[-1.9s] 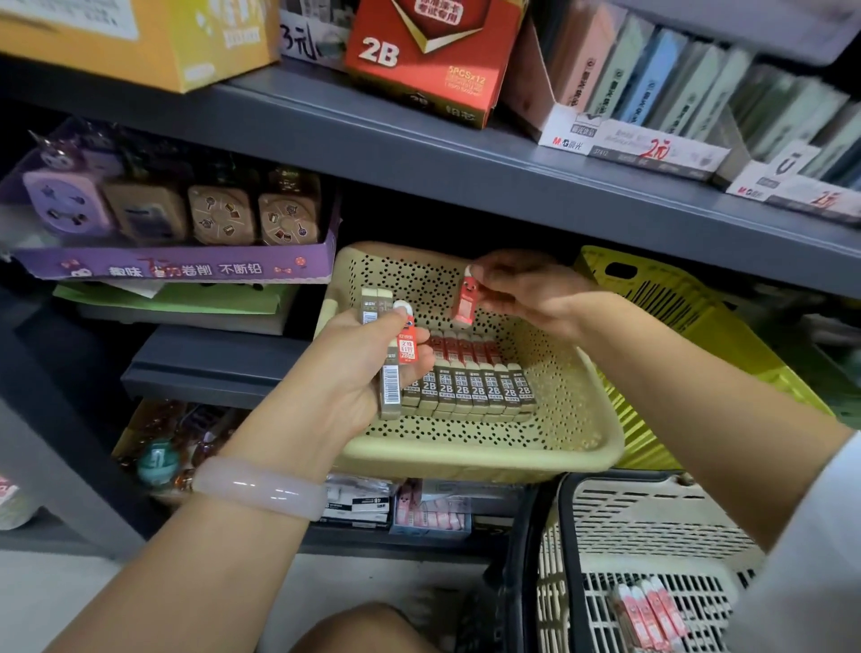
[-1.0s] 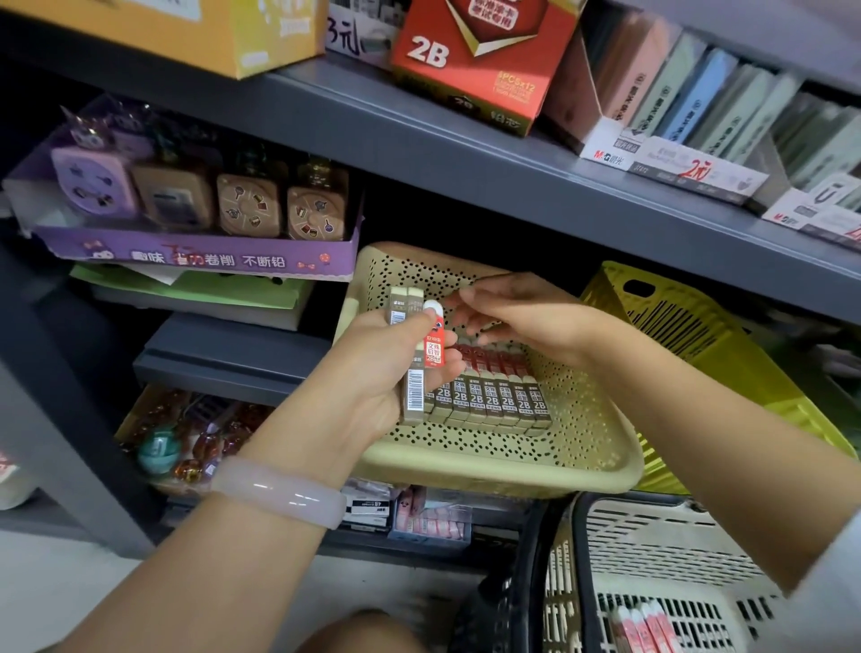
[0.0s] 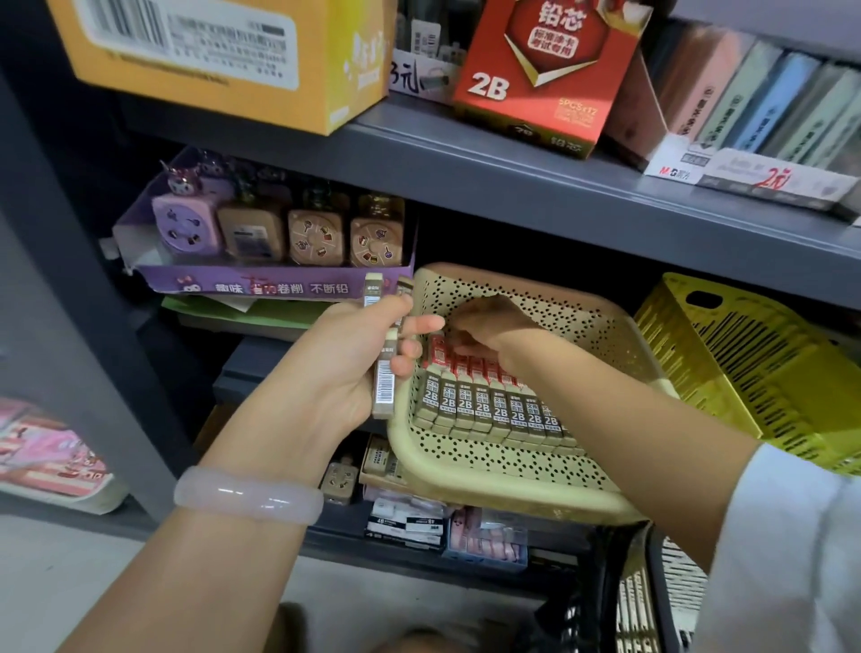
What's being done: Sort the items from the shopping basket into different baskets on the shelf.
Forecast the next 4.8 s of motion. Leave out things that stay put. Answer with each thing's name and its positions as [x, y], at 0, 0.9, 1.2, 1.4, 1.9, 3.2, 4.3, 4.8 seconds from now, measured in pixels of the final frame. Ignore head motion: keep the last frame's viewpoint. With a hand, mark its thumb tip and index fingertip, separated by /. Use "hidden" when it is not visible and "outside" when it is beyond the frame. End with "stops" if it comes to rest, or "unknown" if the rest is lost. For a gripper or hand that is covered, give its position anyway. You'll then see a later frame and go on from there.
brown 2B eraser: [402, 289] [438, 385] stops
brown 2B eraser: [373, 292] [370, 312] [398, 329] [433, 299] [466, 353] [443, 387] stops
brown 2B eraser: [385, 385] [392, 368] [400, 375] [405, 377] [414, 362] [467, 344] [456, 386] [472, 395]
left hand: [414, 300]/[416, 308] [371, 293]/[399, 300] [408, 291]/[422, 306] [434, 300]/[431, 307] [396, 338]/[409, 297] [436, 314]/[442, 260] [415, 303]/[443, 288] [567, 388]/[618, 368]
right hand: [450, 320]/[445, 324] [421, 345]/[438, 365] [446, 338]/[449, 358] [444, 277]/[432, 286] [469, 334]/[463, 334] [459, 342]/[446, 313] [425, 411]/[435, 355] [626, 399]/[601, 392]

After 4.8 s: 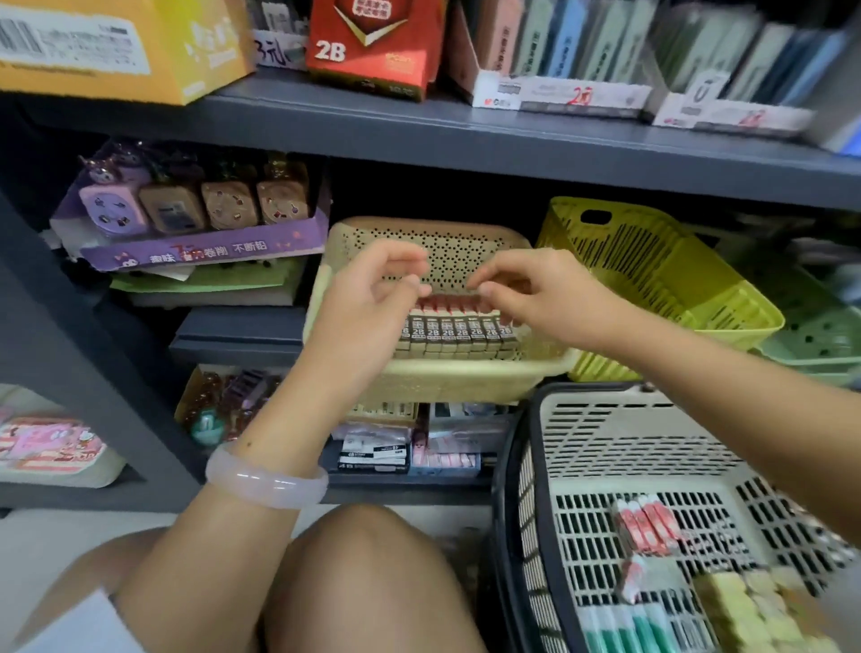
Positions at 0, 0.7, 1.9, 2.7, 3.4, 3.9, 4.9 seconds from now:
brown 2B eraser: [385, 317] [401, 321] [401, 321] hidden hidden hidden hidden
red eraser: hidden hidden hidden [458, 319] [426, 317] [432, 331] [447, 360]
red eraser: hidden hidden hidden [418, 283] [363, 271] [371, 281] [381, 283]
red eraser: hidden hidden hidden hidden [341, 254] [349, 248] [291, 259]
red eraser: [647, 524] [626, 535] [678, 424] [366, 268] [305, 266] [316, 265] [248, 235]
left hand: [413, 276]/[437, 250] [633, 456]/[627, 455] [640, 386]/[668, 397] [363, 219]/[429, 231] [295, 226]/[372, 235] [318, 218]/[380, 244] [254, 187]/[293, 215]
right hand: [478, 285]/[463, 285] [605, 511]/[628, 473] [650, 397]/[647, 389] [432, 242]/[397, 214] [425, 224]/[392, 200] [382, 234]/[373, 258] [377, 262]/[375, 261]

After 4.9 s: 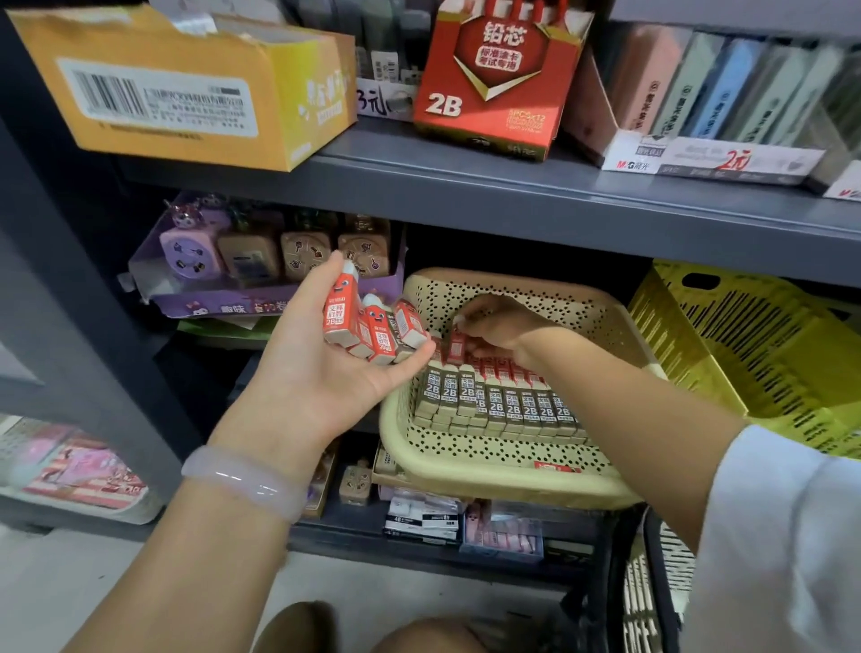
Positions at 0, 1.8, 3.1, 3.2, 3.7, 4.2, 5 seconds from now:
red eraser: [457, 343] [478, 362] hidden hidden hidden hidden hidden
brown 2B eraser: [404, 353] [430, 331] [483, 392] stops
red eraser: [379, 330] [404, 337] [456, 299] [481, 311] [481, 350] stops
red eraser: hidden hidden hidden hidden [468, 415] [489, 383] [510, 351]
red eraser: [340, 306] [373, 318] [388, 329] [385, 323] [383, 323] [403, 337] [436, 334]
red eraser: hidden hidden hidden hidden [365, 302] [379, 319] [412, 328]
left hand: [352, 253]/[385, 279] [385, 268]/[405, 294] [397, 271]/[425, 319] [385, 263]/[404, 310] [420, 304]/[409, 312] [414, 312]/[416, 320] [439, 333]/[440, 321]
right hand: [455, 320]/[454, 320] [421, 303]/[413, 305] [463, 282]/[458, 276] [485, 295]/[484, 293] [478, 334]/[476, 336] [494, 448]/[471, 443] [500, 329]/[498, 325]

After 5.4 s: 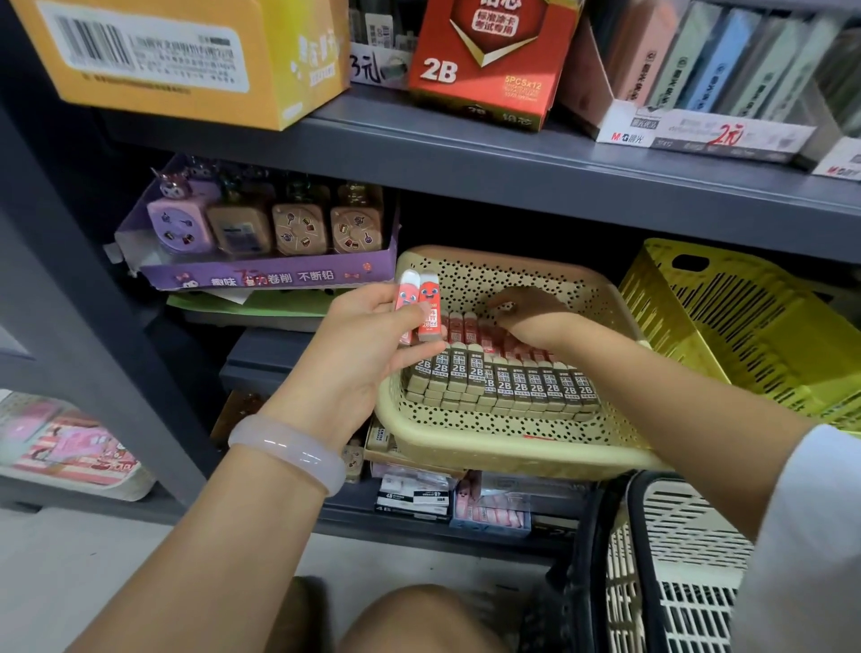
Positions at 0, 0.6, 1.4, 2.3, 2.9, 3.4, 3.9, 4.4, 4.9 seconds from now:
red eraser: [535, 438] [535, 438] [535, 438] [535, 438] [535, 438] [530, 424] [536, 333] [531, 342] hidden
red eraser: [429, 308] [499, 294] hidden hidden hidden hidden hidden hidden hidden
red eraser: [408, 300] [426, 300] [445, 287] [484, 329] hidden hidden hidden hidden hidden
left hand: [428, 307]/[430, 292] [435, 290]/[450, 290] [444, 287]/[431, 267] [436, 299]/[448, 287] [478, 318]/[493, 306] [494, 329]/[506, 316] [479, 326]/[499, 314] [467, 313]/[487, 306] [668, 436]/[715, 443]
right hand: [495, 309]/[480, 309] [503, 269]/[499, 268] [452, 279]/[445, 277] [483, 311]/[465, 309] [507, 410]/[501, 403] [512, 439]/[493, 425] [524, 322]/[547, 342] [529, 315]/[508, 322] [671, 409]/[640, 415]

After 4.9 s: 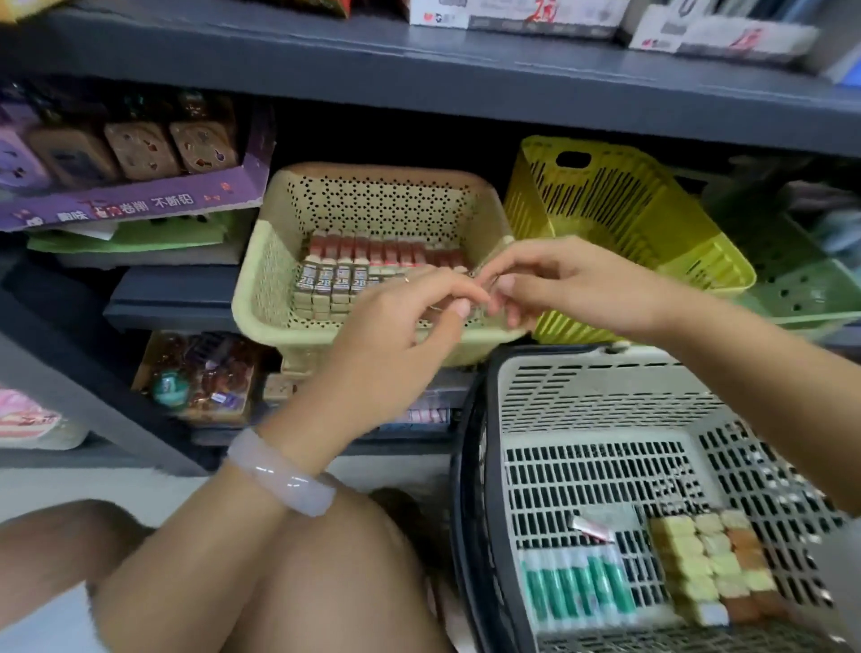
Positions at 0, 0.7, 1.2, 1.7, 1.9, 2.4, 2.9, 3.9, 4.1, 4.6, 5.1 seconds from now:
red eraser: [591, 528] [574, 522] [551, 440] [505, 275] [431, 229] [428, 241] [426, 249] hidden hidden hidden hidden
green and white glue stick: [618, 582] [618, 582] [618, 582] [618, 582] [618, 582] [618, 582] [618, 582] [618, 582] [618, 582] [618, 582] [557, 554]
green and white glue stick: [601, 583] [601, 583] [601, 583] [601, 583] [601, 583] [601, 583] [601, 583] [601, 583] [601, 583] [601, 583] [545, 547]
green and white glue sticks: [579, 586] [579, 586] [579, 586] [579, 586] [579, 586] [579, 586] [579, 586] [579, 586] [579, 586] [573, 604] [583, 593]
left hand: [468, 301]/[499, 301] [569, 438]/[572, 430] [568, 441]/[583, 428] [419, 301]/[448, 267] [359, 266]/[374, 241] [346, 246]/[360, 221] [351, 246]/[362, 205] [580, 402]/[602, 357] [584, 459]/[601, 423] [579, 470]/[590, 429] [576, 468]/[585, 433]
right hand: [494, 284]/[470, 293] [569, 529]/[569, 511] [572, 522]/[550, 509] [519, 277]/[532, 263] [443, 229]/[452, 224] [438, 229]/[439, 229] [423, 238]/[414, 233] [578, 430]/[561, 433] [579, 526]/[573, 509] [543, 586]/[556, 523] [557, 577]/[548, 535]

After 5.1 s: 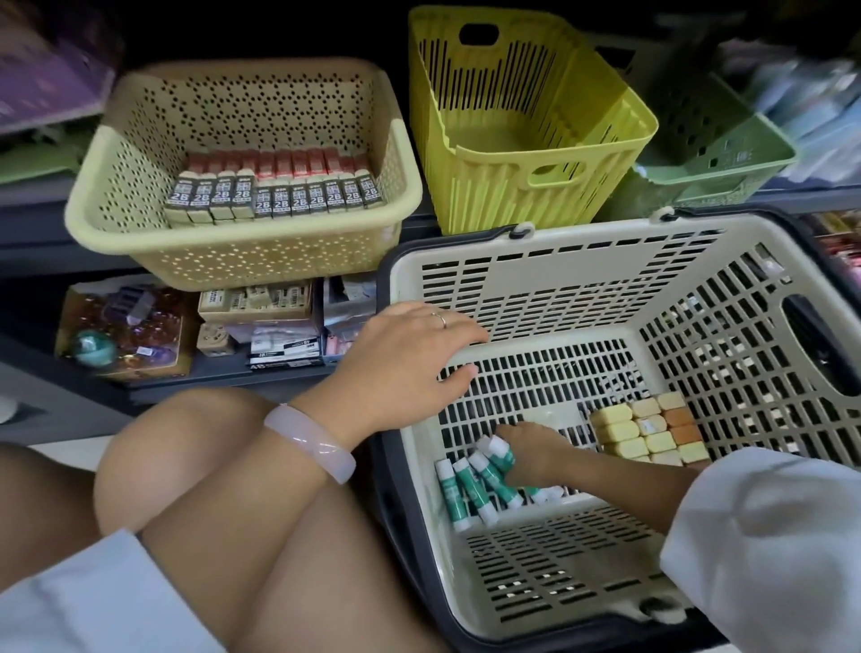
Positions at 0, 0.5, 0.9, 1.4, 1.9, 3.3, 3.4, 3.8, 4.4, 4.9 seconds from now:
green and white glue stick: [498, 454] [567, 301] [394, 218] [303, 41] [397, 28] [433, 136] stops
green and white glue stick: [486, 448] [538, 389] [343, 362] [225, 106] [373, 104] [382, 35] [385, 37] [408, 32] [470, 102] [450, 108]
green and white glue sticks: [527, 486] [512, 317] [363, 267] [289, 101] [341, 55] [343, 60] [346, 65] [353, 60] [335, 58] [340, 58]
yellow slotted plastic basket: [518, 121] [518, 121] [518, 121] [518, 121] [517, 129] [510, 148] stops
left hand: [482, 355]/[496, 322] [519, 300]/[494, 240] [392, 215]/[447, 209] [373, 125]/[370, 110] [405, 77]/[392, 62] [372, 72]/[372, 87] [377, 80]/[368, 86] [394, 81]/[386, 66] [347, 77]/[351, 66] [361, 79]/[358, 78]
right hand: [504, 477]/[497, 442] [489, 302]/[490, 276] [354, 174]/[355, 209] outside [456, 187]/[462, 187] [416, 138]/[422, 104] [419, 127]/[420, 81] [386, 48]/[387, 63] [459, 104]/[466, 101] [442, 120]/[449, 108]

